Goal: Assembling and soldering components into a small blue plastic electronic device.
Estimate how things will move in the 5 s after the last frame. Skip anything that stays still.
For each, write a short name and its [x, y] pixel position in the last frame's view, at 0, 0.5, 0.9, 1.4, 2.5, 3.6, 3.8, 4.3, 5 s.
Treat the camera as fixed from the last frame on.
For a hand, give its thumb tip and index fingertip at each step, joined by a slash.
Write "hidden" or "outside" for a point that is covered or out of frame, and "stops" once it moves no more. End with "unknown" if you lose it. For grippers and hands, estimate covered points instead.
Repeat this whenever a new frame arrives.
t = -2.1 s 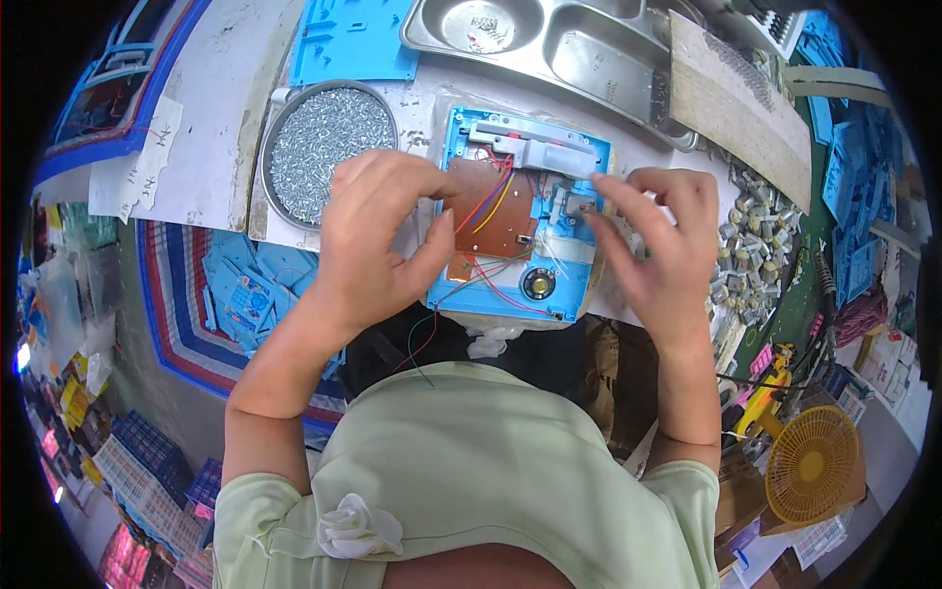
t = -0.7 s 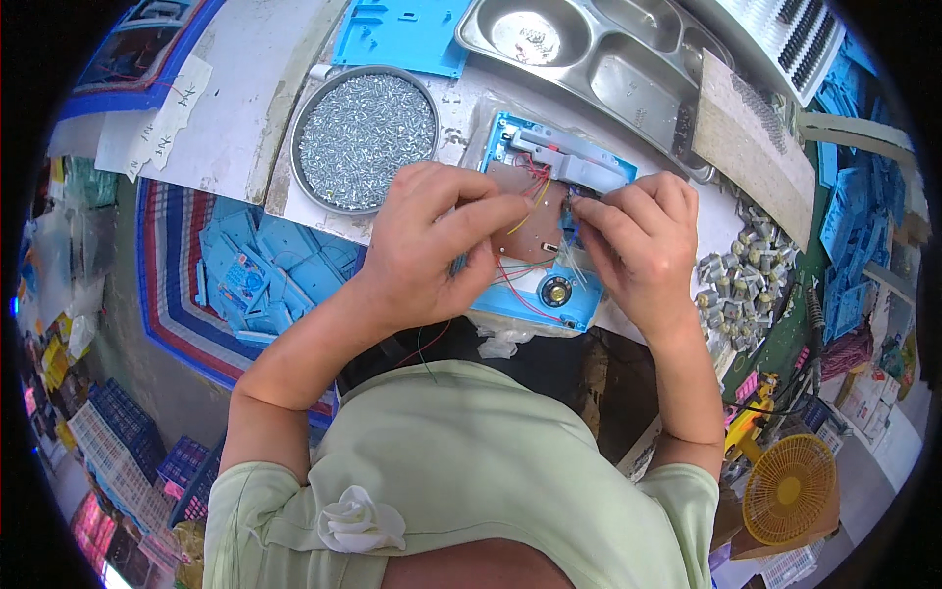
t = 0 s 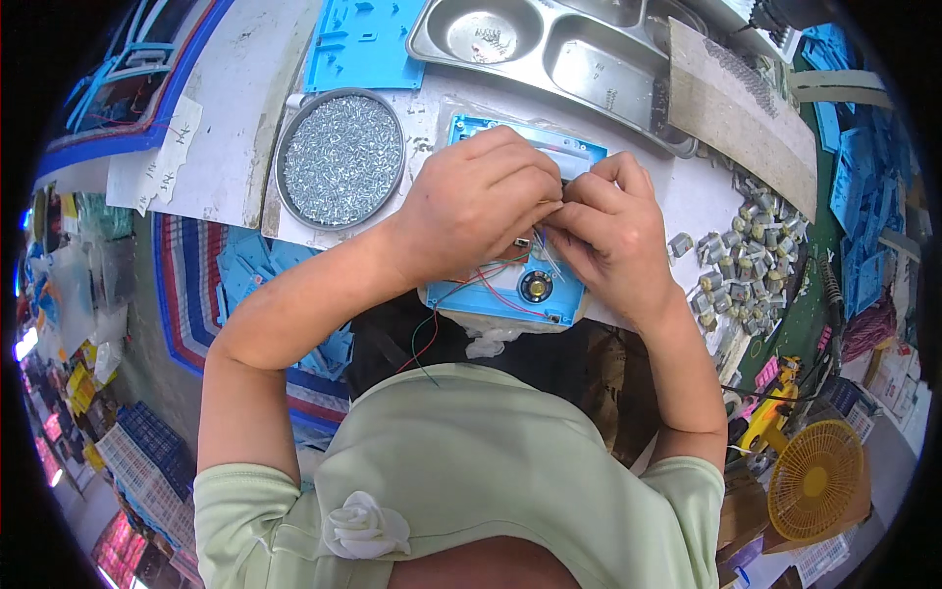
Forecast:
black soldering iron: [833, 292] [833, 292] [833, 292] [833, 292] [668, 307] [680, 311] [681, 311] [682, 310] [677, 300]
thin yellow wire: [530, 211] [564, 208] hidden hidden [573, 222] hidden hidden [569, 224] [577, 208]
left hand: [543, 206]/[553, 190] [543, 207]/[559, 194] [549, 218]/[563, 205] [550, 219]/[563, 212] [541, 225]/[559, 212] [542, 227]/[560, 214] [541, 225]/[559, 212] [538, 223]/[560, 211] [544, 214]/[564, 201]
right hand: [554, 234]/[550, 212] [572, 239]/[572, 216] [622, 238]/[636, 223] [830, 333]/[831, 323] [639, 328]/[654, 299] [658, 336]/[677, 307] [657, 336]/[677, 307] [655, 335]/[673, 307] [645, 327]/[666, 296]

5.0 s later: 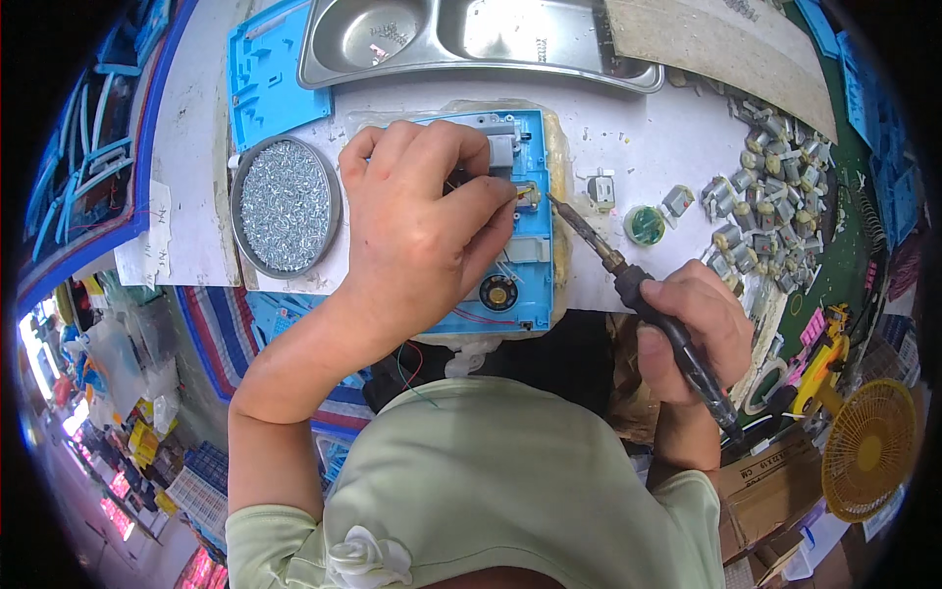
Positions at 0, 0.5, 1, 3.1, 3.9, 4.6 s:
black soldering iron: [648, 299] [640, 291] [635, 287] [652, 292] [669, 281] [649, 271]
thin yellow wire: [523, 193] hidden hidden hidden [466, 187] [466, 187]
left hand: [490, 209]/[504, 190] [483, 208]/[502, 196] [491, 211]/[484, 206] [485, 204]/[500, 191] [409, 239]/[403, 156] [462, 250]/[504, 218]
right hand: [634, 323]/[651, 283] [632, 311]/[646, 271] [624, 307]/[640, 268] [640, 315]/[656, 275] [660, 304]/[676, 269] [644, 292]/[660, 252]

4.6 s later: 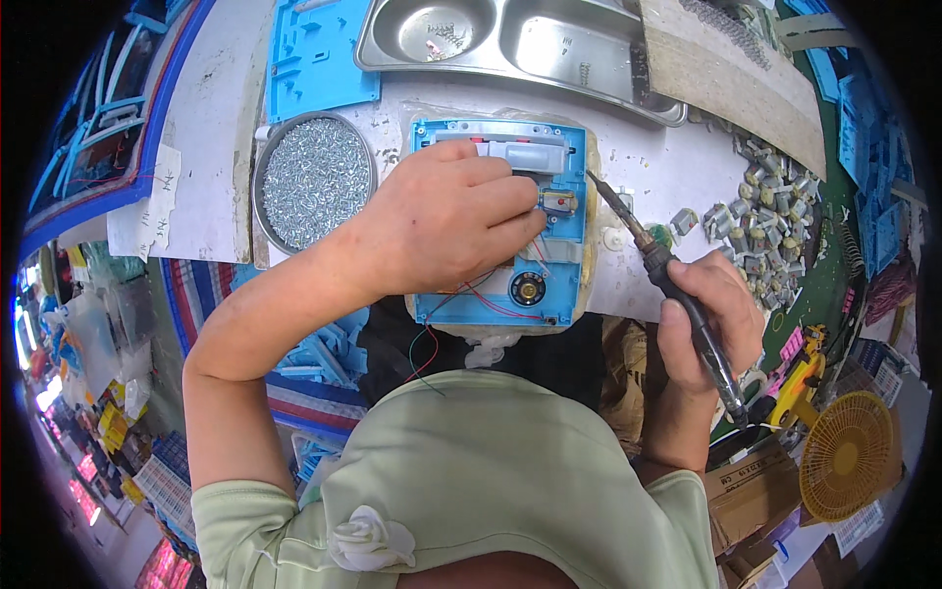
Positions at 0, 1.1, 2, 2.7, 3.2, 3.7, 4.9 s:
black soldering iron: [667, 277] [633, 199] [604, 270] [614, 275] [603, 259] [601, 256] [651, 276]
left hand: [494, 247]/[540, 221] [498, 199]/[493, 190] [489, 188]/[480, 181] [490, 185]/[482, 181] [490, 185]/[479, 181] [492, 187]/[481, 179] [496, 187]/[485, 176]
right hand: [660, 295]/[679, 261] [591, 228]/[629, 181] [589, 280]/[606, 254] [596, 287]/[615, 262] [591, 269]/[601, 240] [588, 268]/[600, 238] [635, 289]/[661, 261]

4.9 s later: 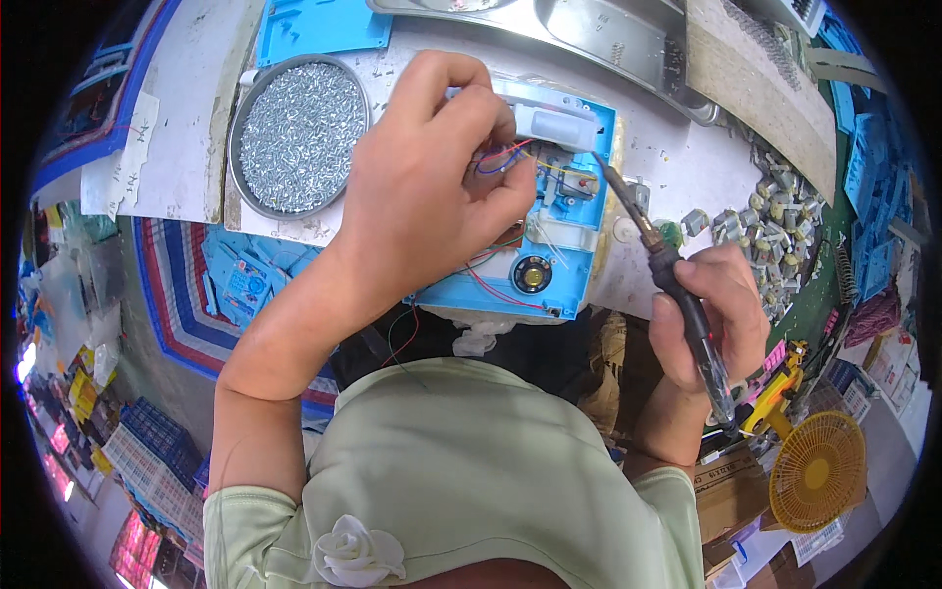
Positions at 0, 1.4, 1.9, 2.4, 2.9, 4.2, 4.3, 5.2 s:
black soldering iron: [671, 277] [774, 347] [657, 357] [646, 347] [682, 362] [658, 350] [657, 349] [680, 367]
left hand: [512, 158]/[503, 144] [516, 241]/[540, 234] [507, 251]/[526, 242] [504, 252]/[527, 238] [502, 257]/[525, 239] [513, 256]/[526, 246] stops
right hand: [651, 288]/[686, 264] [680, 308]/[718, 284] [618, 353]/[636, 325] [615, 347]/[630, 319] [644, 353]/[667, 320] [622, 352]/[639, 325] [623, 349]/[639, 321] [638, 354]/[658, 316]

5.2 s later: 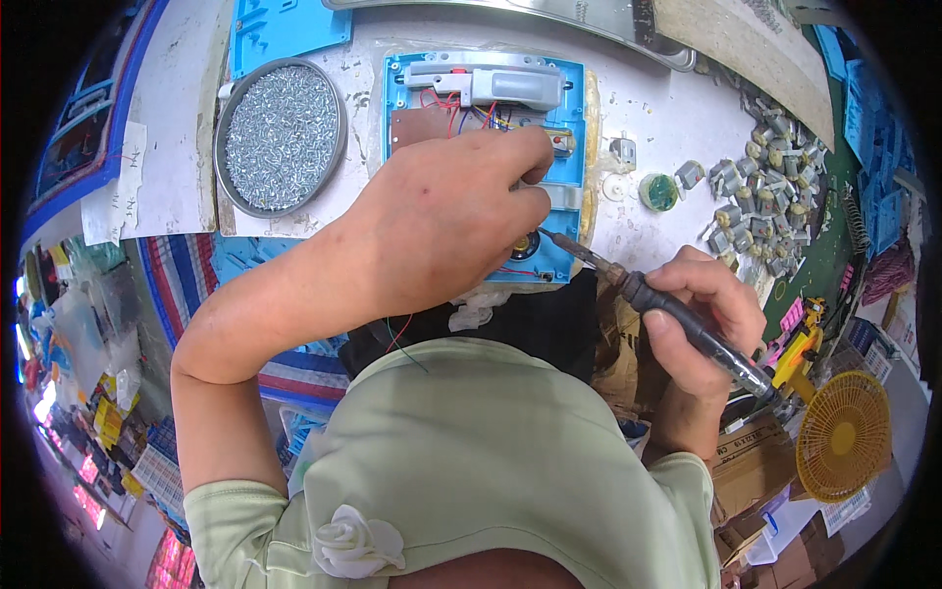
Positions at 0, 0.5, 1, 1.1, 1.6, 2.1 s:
black soldering iron: [651, 300] [681, 308] [867, 367] [863, 383] [872, 250] [872, 250]
left hand: [498, 224]/[514, 210] [483, 219]/[500, 204] [477, 215]/[500, 198] [483, 215]/[517, 197] [415, 221]/[429, 203] [443, 232]/[453, 220]
right hand: [639, 315]/[657, 273] [666, 314]/[684, 270] [841, 353]/[847, 342] [844, 367]/[848, 362] [801, 268]/[812, 252] [516, 249]/[549, 243]

